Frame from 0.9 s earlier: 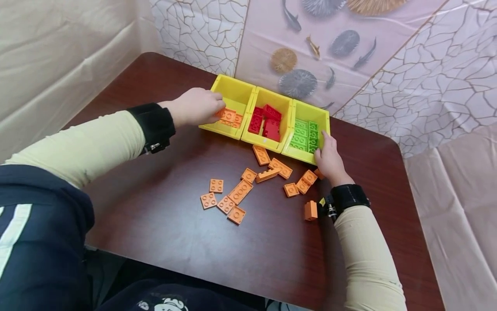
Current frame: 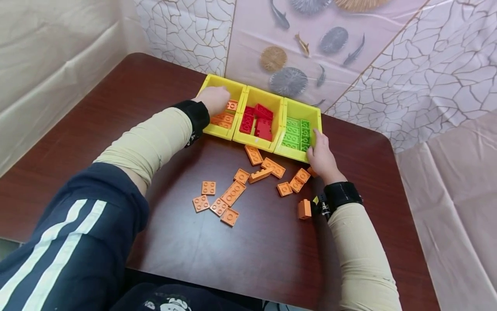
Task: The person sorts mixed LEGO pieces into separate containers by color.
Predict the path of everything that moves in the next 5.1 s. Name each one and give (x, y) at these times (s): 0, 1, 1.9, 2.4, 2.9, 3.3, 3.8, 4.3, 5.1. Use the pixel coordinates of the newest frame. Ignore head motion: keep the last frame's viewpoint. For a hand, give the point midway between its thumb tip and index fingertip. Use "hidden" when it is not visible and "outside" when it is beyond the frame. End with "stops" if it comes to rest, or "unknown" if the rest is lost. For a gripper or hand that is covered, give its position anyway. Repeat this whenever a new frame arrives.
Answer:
long orange LEGO plate: (233, 193) (233, 193) (233, 193) (233, 193) (233, 193) (237, 191) (240, 188) (237, 164) (227, 108)
left hand: (229, 103) (230, 110) (227, 113) (223, 128) (237, 173) (246, 187) (246, 185) (240, 163) (232, 109)

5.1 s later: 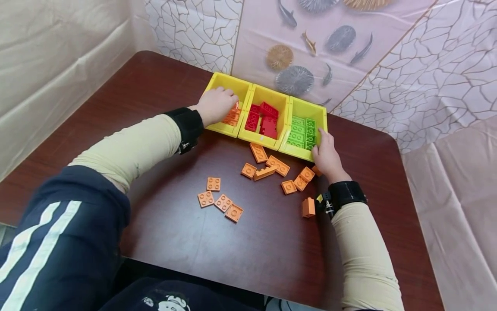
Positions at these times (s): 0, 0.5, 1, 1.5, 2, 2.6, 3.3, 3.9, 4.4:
left hand: (238, 107) (242, 104) (243, 108) (244, 109) (239, 112) (240, 128) (275, 167) (276, 166) unknown

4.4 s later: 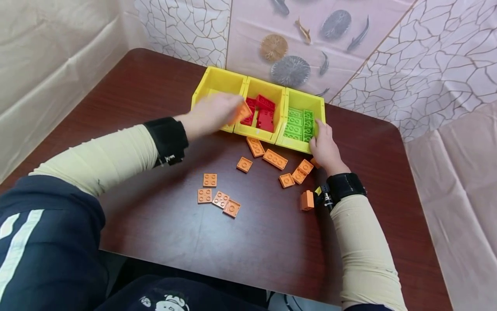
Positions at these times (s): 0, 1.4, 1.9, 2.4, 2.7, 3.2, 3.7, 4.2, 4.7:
long orange LEGO plate: (256, 147) (256, 147) (256, 147) (256, 151) (259, 153) (253, 153) (243, 135) (220, 98) (215, 101)

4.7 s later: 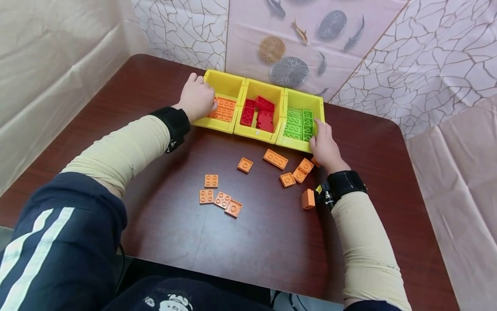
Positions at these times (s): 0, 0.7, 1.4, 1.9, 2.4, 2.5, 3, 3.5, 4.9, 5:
long orange LEGO plate: (214, 103) (212, 110) (209, 110) (207, 109) (207, 109) (207, 109) (207, 109) (207, 109) hidden hidden
long orange LEGO plate: (275, 159) (275, 159) (275, 159) (275, 159) (279, 162) (280, 163) (280, 163) (266, 142) hidden hidden
left hand: (216, 101) (216, 105) (213, 104) (255, 117) (287, 159) (287, 159) (285, 160) (271, 141) (228, 118) (228, 118)

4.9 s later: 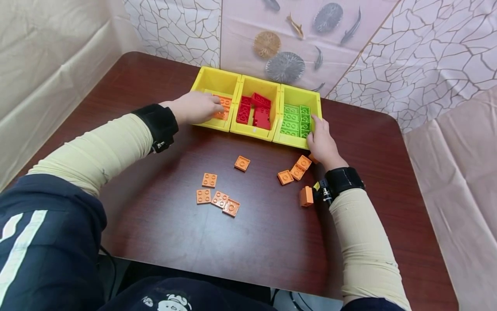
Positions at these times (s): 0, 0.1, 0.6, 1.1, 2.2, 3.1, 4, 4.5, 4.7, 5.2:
square orange LEGO plate: (209, 180) (209, 180) (209, 180) (209, 180) (210, 150) (203, 110) (203, 110) (198, 109) stops
left hand: (223, 116) (223, 116) (223, 118) (223, 151) (217, 153) (207, 112) (207, 113) (212, 154) (216, 184) (214, 191)

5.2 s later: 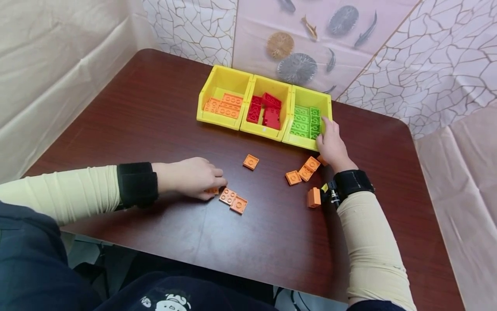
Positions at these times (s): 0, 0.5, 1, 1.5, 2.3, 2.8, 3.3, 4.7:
square orange LEGO plate: (212, 191) (217, 129) (217, 96) (217, 100) (215, 100) (215, 100) (215, 100) hidden
square orange LEGO plate: (251, 162) (251, 162) (251, 162) (251, 162) (252, 162) (252, 162) (234, 135) (236, 101)
left hand: (224, 188) (226, 132) (223, 100) (222, 101) (259, 163) (258, 162) (240, 137) (243, 106)

